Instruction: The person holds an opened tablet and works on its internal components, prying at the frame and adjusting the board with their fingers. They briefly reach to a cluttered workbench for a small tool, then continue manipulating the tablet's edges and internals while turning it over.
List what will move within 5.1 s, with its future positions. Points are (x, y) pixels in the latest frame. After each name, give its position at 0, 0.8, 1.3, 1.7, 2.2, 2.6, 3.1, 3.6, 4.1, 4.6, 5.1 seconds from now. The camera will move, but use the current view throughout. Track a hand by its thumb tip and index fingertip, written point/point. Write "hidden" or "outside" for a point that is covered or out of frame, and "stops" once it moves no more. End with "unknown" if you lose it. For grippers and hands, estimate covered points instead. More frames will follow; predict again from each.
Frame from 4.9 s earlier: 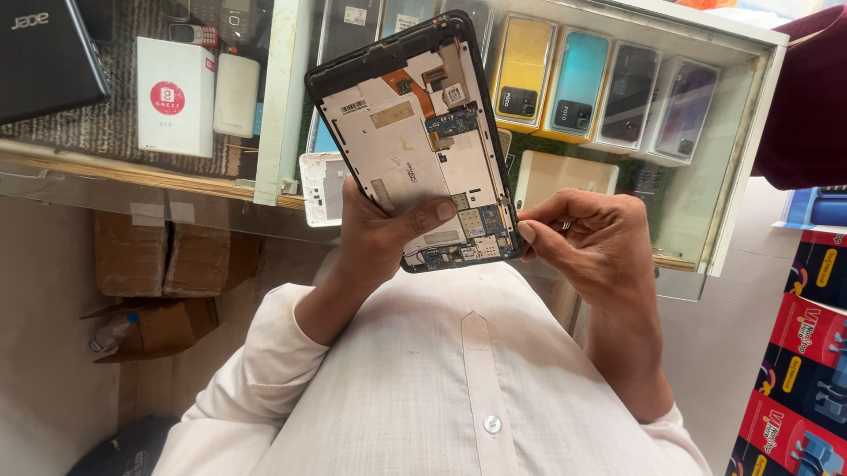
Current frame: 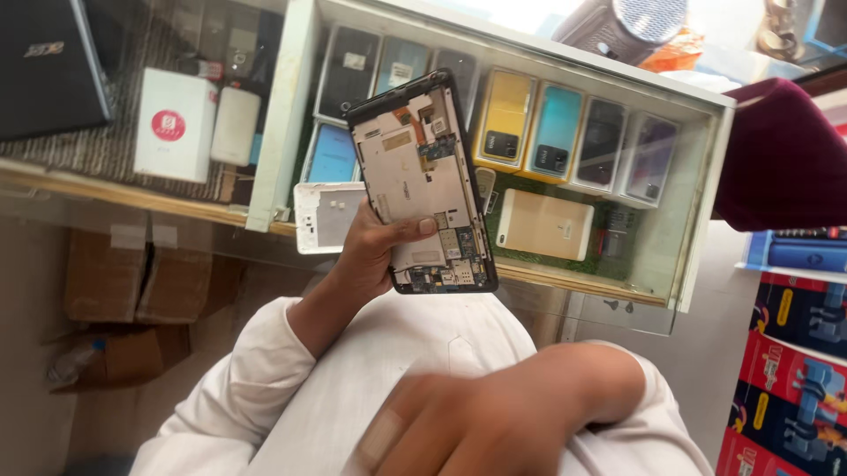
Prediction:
opened black tablet: (422, 185) (419, 187) (429, 191) (423, 184) (425, 190) (425, 193) (425, 189) (411, 185) (440, 182) (476, 295) (431, 301)
left hand: (429, 228)/(438, 195) (447, 238)/(449, 212) (456, 240)/(455, 220) (446, 225)/(446, 200) (435, 221)/(437, 197) (428, 211)/(435, 191) (418, 207)/(424, 193) (416, 217)/(427, 212) (435, 245)/(440, 214) (427, 331)/(443, 296) (443, 265)/(455, 265)
right hand: outside (506, 251)/(510, 233) (501, 231)/(504, 220) (521, 230)/(510, 218) (512, 239)/(508, 223) (517, 240)/(504, 223) (492, 244)/(480, 229) (486, 238)/(468, 230) (531, 219)/(509, 200) (564, 257)/(542, 239) (506, 232)/(478, 229)

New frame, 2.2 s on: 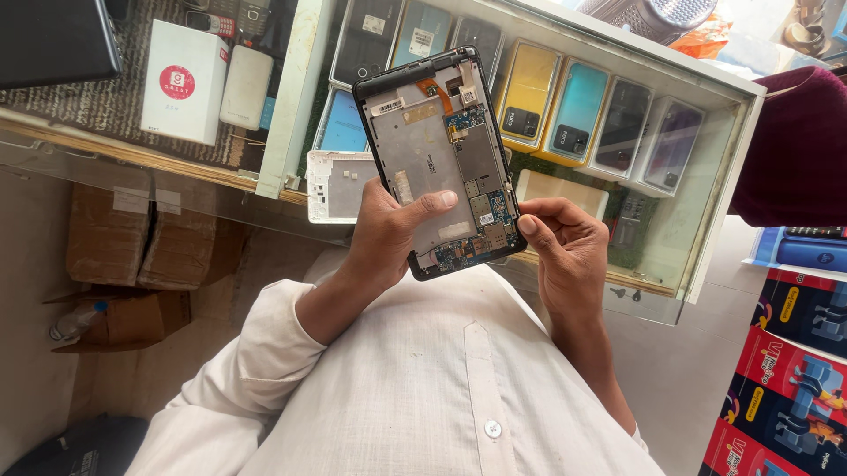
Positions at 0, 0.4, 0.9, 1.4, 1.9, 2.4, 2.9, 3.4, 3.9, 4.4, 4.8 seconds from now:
opened black tablet: (439, 167) (439, 170) (439, 166) (425, 161) (455, 159) (484, 277) (438, 281) (482, 320) (464, 365) (434, 371) (404, 386)
left hand: (449, 199)/(452, 174) (442, 188)/(449, 168) (432, 184)/(438, 170) (429, 194)/(440, 190) (447, 224)/(452, 193) (432, 311)/(449, 276) (453, 245)/(464, 245) (482, 298)/(496, 287) (467, 358)/(482, 338) (427, 367)/(441, 347) (398, 380)/(410, 363)
right hand: (526, 222)/(522, 206) (532, 223)/(518, 205) (506, 226)/(493, 210) (499, 220)/(480, 211) (546, 202)/(524, 182) (577, 243)/(555, 224) (520, 215)/(490, 210) (539, 315)/(522, 290) (514, 359)/(498, 342) (490, 362)/(471, 345) (458, 379)/(446, 358)

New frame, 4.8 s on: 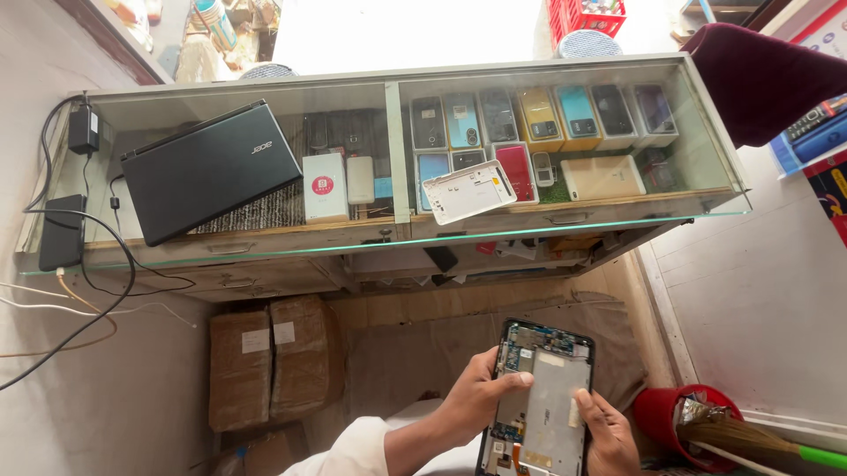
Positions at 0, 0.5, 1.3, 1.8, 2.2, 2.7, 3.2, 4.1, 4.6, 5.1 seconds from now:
opened black tablet: (537, 403) (585, 422) outside outside outside outside outside outside outside outside
left hand: (530, 376)/(533, 367) (587, 408)/(586, 397) outside outside outside outside outside outside outside outside
right hand: (582, 388)/(561, 378) (635, 406)/(617, 396) outside outside outside outside outside outside outside outside

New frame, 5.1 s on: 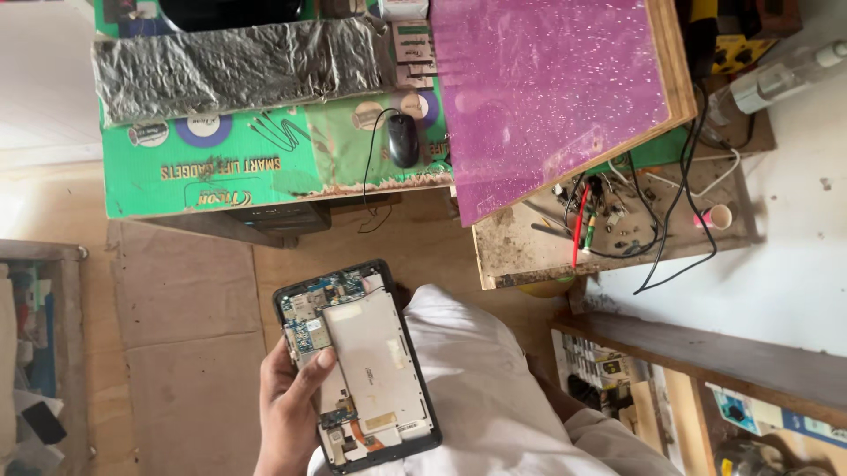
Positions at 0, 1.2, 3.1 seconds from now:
opened black tablet: (357, 366) (456, 320) (469, 329)
left hand: (322, 354)/(326, 329) (439, 314)/(440, 301) (457, 309)/(459, 305)
right hand: (491, 366)/(497, 360) (560, 345)/(568, 343) unknown

